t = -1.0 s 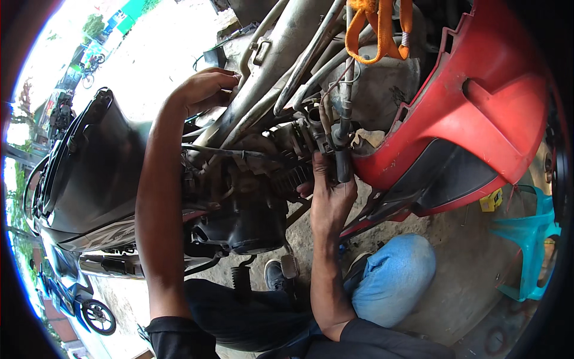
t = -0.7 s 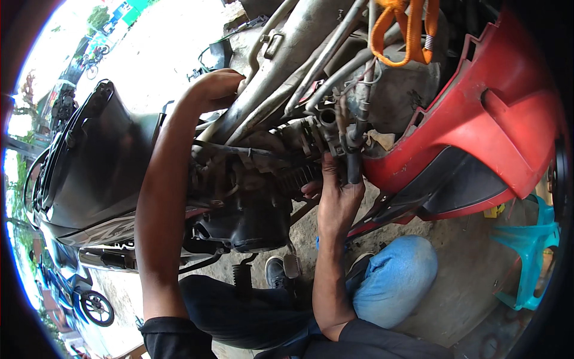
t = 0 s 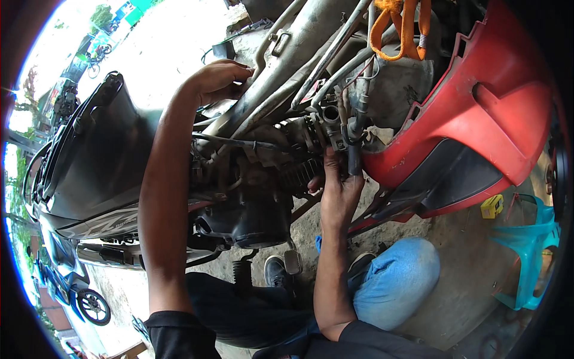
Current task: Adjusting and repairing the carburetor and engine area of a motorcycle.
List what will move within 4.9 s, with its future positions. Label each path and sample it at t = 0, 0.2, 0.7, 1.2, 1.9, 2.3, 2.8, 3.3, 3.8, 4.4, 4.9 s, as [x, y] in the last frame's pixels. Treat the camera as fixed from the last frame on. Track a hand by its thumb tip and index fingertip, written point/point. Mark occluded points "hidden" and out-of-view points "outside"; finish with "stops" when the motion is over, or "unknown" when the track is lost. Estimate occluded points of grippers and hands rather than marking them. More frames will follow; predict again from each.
left hand: [251, 72]/[253, 75] [251, 72]/[254, 79] [253, 85]/[255, 90] [250, 78]/[253, 80] [252, 85]/[256, 90] [249, 78]/[252, 79] [250, 66]/[250, 64] [249, 74]/[251, 81] [248, 75]/[248, 77] [243, 78]/[244, 77] [247, 75]/[249, 79]

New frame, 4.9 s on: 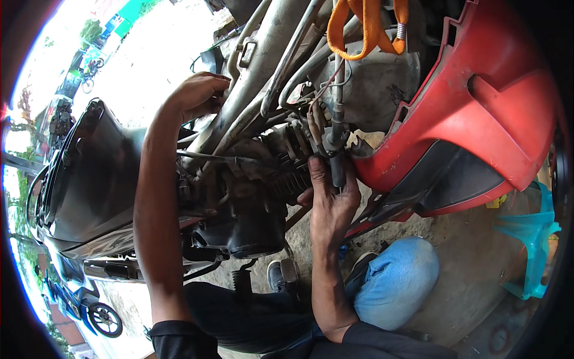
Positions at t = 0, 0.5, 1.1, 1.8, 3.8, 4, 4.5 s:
left hand: [231, 84]/[233, 88] [232, 78]/[233, 76] [231, 84]/[231, 90] [233, 81]/[230, 84] [238, 94]/[231, 101] [230, 91]/[226, 98] [137, 64]/[149, 58]
right hand: [318, 159]/[325, 152] [314, 163]/[333, 154] [319, 162]/[332, 146] [322, 160]/[334, 146] [323, 216]/[329, 195] [331, 243]/[327, 218] [361, 260]/[356, 230]

